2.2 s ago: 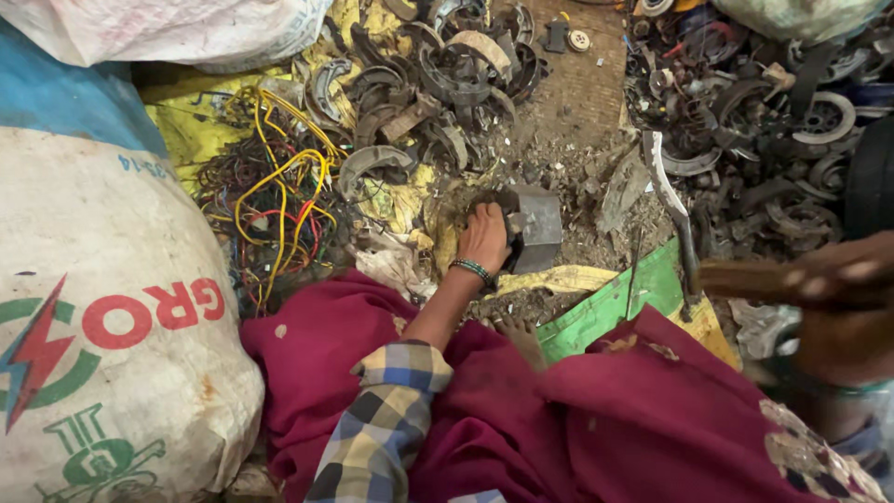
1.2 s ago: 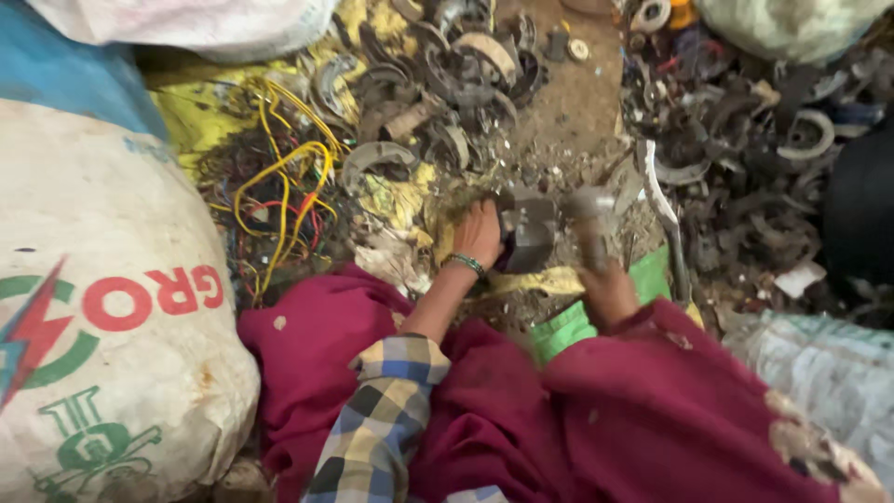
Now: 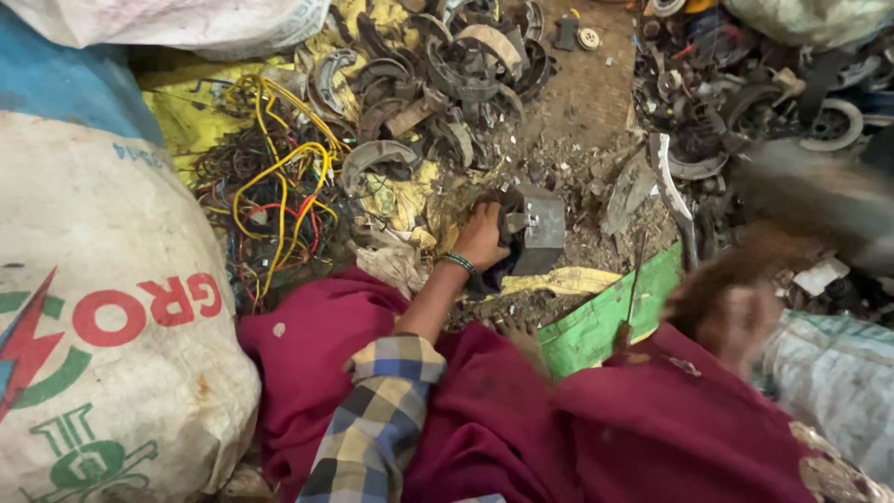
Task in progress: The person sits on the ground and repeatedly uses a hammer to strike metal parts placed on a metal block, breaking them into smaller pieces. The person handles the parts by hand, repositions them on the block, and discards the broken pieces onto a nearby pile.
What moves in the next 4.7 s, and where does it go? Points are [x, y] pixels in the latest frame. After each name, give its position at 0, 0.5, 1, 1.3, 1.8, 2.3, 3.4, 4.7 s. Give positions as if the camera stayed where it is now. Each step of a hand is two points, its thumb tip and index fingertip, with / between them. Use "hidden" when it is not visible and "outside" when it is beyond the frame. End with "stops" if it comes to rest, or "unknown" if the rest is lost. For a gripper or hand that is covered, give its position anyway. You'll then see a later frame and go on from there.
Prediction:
hammer with wooden handle: [775, 235] [623, 236] [760, 231] [825, 260] [683, 239] [606, 247] [578, 257] [596, 272]
dark cloth rag: [503, 245] [504, 244] [497, 236] [499, 247] [498, 249] [496, 246] [508, 244] [495, 270]
dark curved brake shoe: [515, 221] [515, 220] [517, 235] [514, 236] [512, 233] [506, 230] [518, 224] [503, 207]
left hand: [508, 252]/[497, 201] [515, 252]/[497, 194] [504, 261]/[497, 215] [500, 261]/[499, 215] [511, 256]/[511, 218] [509, 254]/[503, 209] [508, 256]/[495, 208] [497, 250]/[497, 238]
right hand: [739, 289]/[729, 272] [616, 271]/[611, 286] [713, 303]/[694, 291] [715, 303]/[695, 286] [676, 297]/[660, 283] [604, 285]/[604, 293] [589, 304]/[591, 294] [591, 311]/[592, 317]

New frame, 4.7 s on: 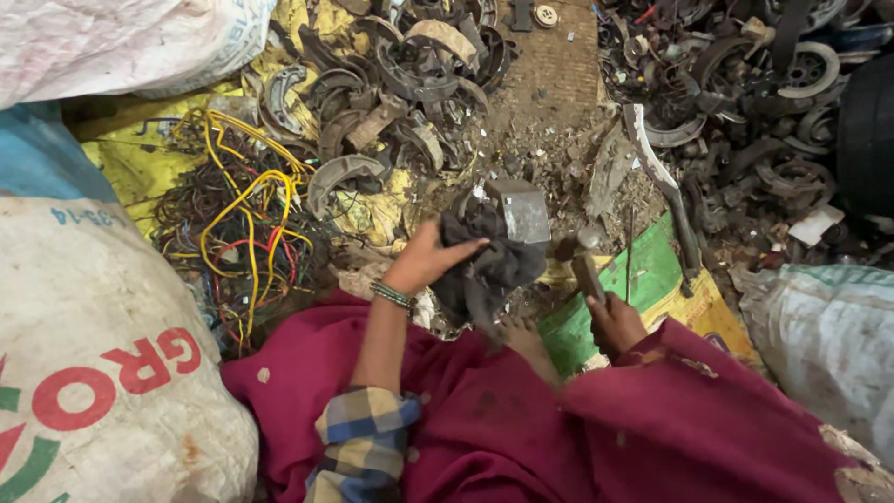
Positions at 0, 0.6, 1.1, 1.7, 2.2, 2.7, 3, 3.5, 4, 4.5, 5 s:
hammer with wooden handle: [583, 263] [589, 267] [601, 260] [601, 260] [601, 260] [601, 260] [601, 260] [595, 264] [701, 225] [633, 233] [570, 251]
dark cloth rag: [483, 268] [487, 284] [523, 333] [528, 335] [545, 286] [543, 283] [508, 267] [490, 256] [503, 258] [518, 260] [516, 258]
dark curved brake shoe: [482, 203] [499, 229] [556, 275] [562, 286] [601, 250] [591, 246] [545, 241] [526, 232] [528, 233] [535, 227] [533, 227]
left hand: [482, 248]/[481, 235] [500, 264]/[482, 252] [546, 312]/[533, 293] [546, 316]/[528, 299] [541, 292]/[539, 248] [554, 303]/[546, 244] [499, 281]/[505, 240] [482, 269]/[482, 230] [485, 271]/[490, 240] [495, 266]/[501, 242] [505, 277]/[504, 235]
right hand: [589, 294]/[591, 299] [581, 294]/[593, 295] [568, 297]/[581, 252] [573, 303]/[580, 266] [609, 259]/[643, 251] [589, 250]/[621, 249] [589, 267]/[606, 256] [580, 296]/[587, 291] [657, 296]/[679, 274] [612, 293]/[629, 275] [574, 307]/[589, 281]

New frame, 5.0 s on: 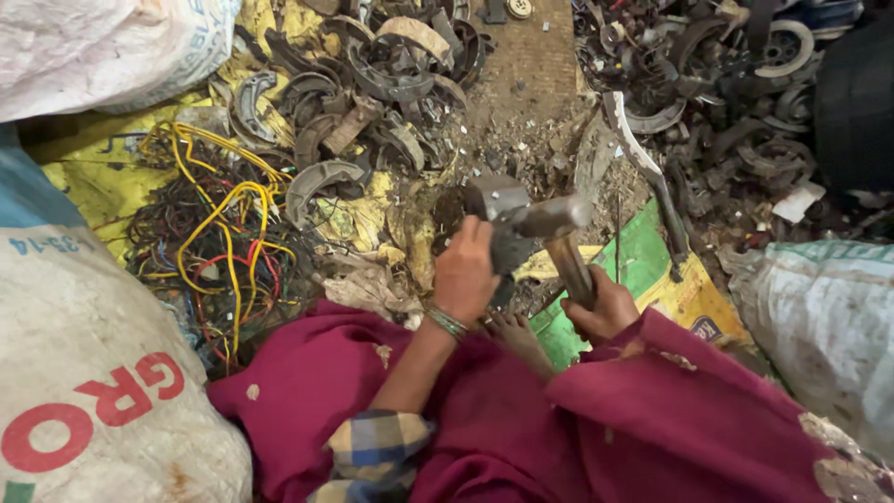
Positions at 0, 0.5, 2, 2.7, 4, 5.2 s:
hammer with wooden handle: [559, 245] [615, 232] [588, 260] stops
dark cloth rag: [506, 254] [500, 256] [371, 205] [376, 203] [377, 226] [380, 234]
left hand: [496, 274]/[491, 232] [495, 261]/[491, 232] [391, 224]/[344, 189] [399, 227]/[349, 192] [392, 249]/[354, 209] [395, 251]/[362, 212]
right hand: [567, 300]/[580, 272] [590, 289]/[606, 262] [489, 288]/[468, 251] [477, 249]/[476, 233] unknown

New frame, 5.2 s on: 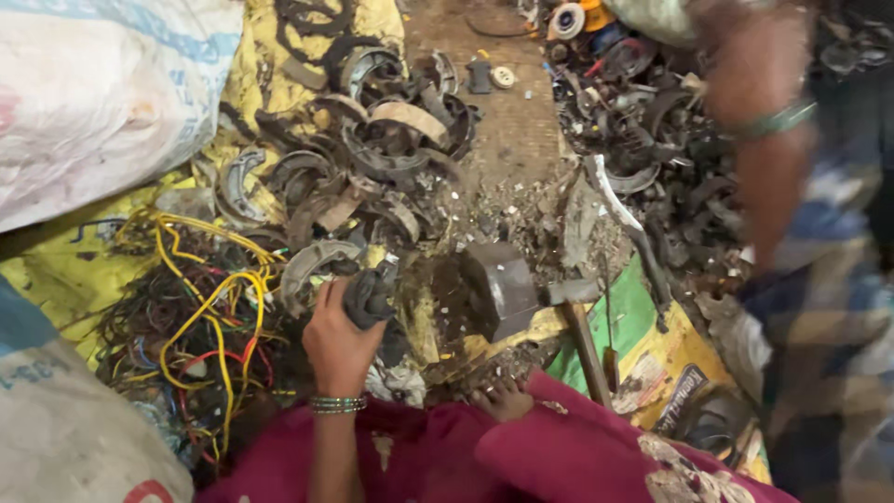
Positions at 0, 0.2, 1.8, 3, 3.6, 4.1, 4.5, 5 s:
dark cloth rag: [369, 299] [375, 293] [394, 313] [535, 378] [539, 366] [543, 327] [550, 317] [558, 335]
grey brake shoe with tan lining: [313, 258] [313, 258] [313, 258] [323, 241] [363, 240] [499, 271] [503, 278] [533, 292]
left hand: [385, 316]/[349, 277] [388, 313]/[359, 275] [402, 316]/[406, 297] [316, 266]/[296, 238] [378, 256]/[342, 230] [501, 297]/[484, 266] [515, 310]/[495, 287] [543, 344]/[529, 315]
right hand: [622, 103]/[633, 92] [810, 13]/[779, 5] [647, 292]/[639, 263] [538, 410]/[529, 365] [540, 388]/[546, 337] [581, 302]/[555, 290] [582, 325]/[581, 280] [559, 352]/[580, 292]

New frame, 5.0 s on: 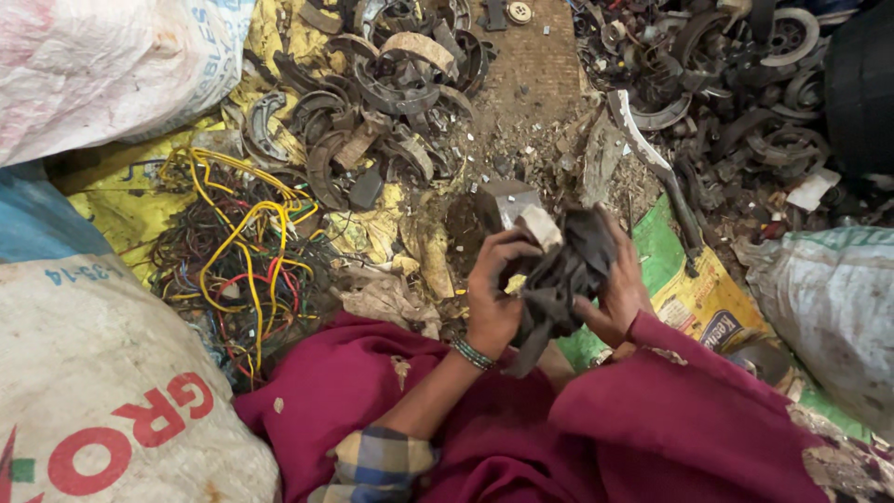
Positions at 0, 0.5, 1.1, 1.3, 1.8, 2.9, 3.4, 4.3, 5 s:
hammer with wooden handle: [598, 254] [598, 254] [598, 254] [598, 254] [598, 254] [598, 254] [598, 254] [586, 261] [582, 236]
dark cloth rag: [570, 279] [588, 295] [581, 269] [556, 277] [551, 291] [444, 247] [455, 251] [457, 246] [464, 229]
grey brake shoe with tan lining: [538, 229] [583, 253] [584, 221] [576, 238] [596, 279] [470, 226] [480, 235] [473, 229] [477, 217]
left hand: [551, 284]/[535, 253] [523, 267]/[526, 255] [600, 318]/[540, 241] [589, 312]/[541, 249] [570, 329]/[550, 258] [460, 266]/[439, 229] [468, 268]/[452, 230] [463, 256]/[448, 227] [456, 252]/[450, 214]
right hand: [571, 297]/[593, 236] [576, 306]/[595, 264] [596, 289]/[587, 253] [594, 284]/[586, 252] [581, 304]/[572, 294] [529, 361]/[509, 325] [537, 364]/[519, 335] [572, 294]/[578, 287] [572, 280]/[585, 249]

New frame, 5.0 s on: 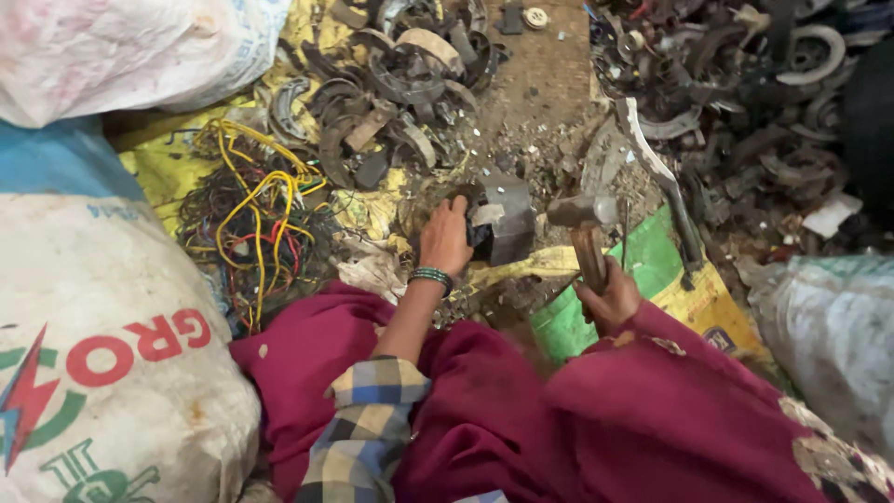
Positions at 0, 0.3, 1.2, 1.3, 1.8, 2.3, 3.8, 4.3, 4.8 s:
hammer with wooden handle: [587, 240] [540, 223] [544, 214] [545, 220] [786, 208] [718, 132] [600, 236] [607, 231] [607, 231]
dark cloth rag: [474, 224] [476, 226] [483, 223] [486, 221] [492, 227] [490, 220] [455, 248] [496, 275] [476, 270]
grey brake shoe with tan lining: [487, 214] [490, 212] [497, 207] [497, 205] [504, 201] [502, 196] [474, 231] [531, 258] [559, 255]
left hand: [465, 245]/[462, 208] [471, 243]/[464, 208] [472, 229]/[468, 202] [473, 231]/[467, 202] [480, 227]/[473, 198] [479, 222]/[474, 195] [461, 263]/[463, 215] [490, 297]/[508, 236] [472, 291]/[485, 240]
right hand: [575, 284]/[593, 256] [544, 270]/[563, 241] [550, 255]/[572, 226] [544, 258]/[564, 230] [844, 184]/[821, 180] [657, 211]/[685, 179] [597, 276]/[604, 268] [573, 284]/[580, 246] [594, 268]/[606, 242]

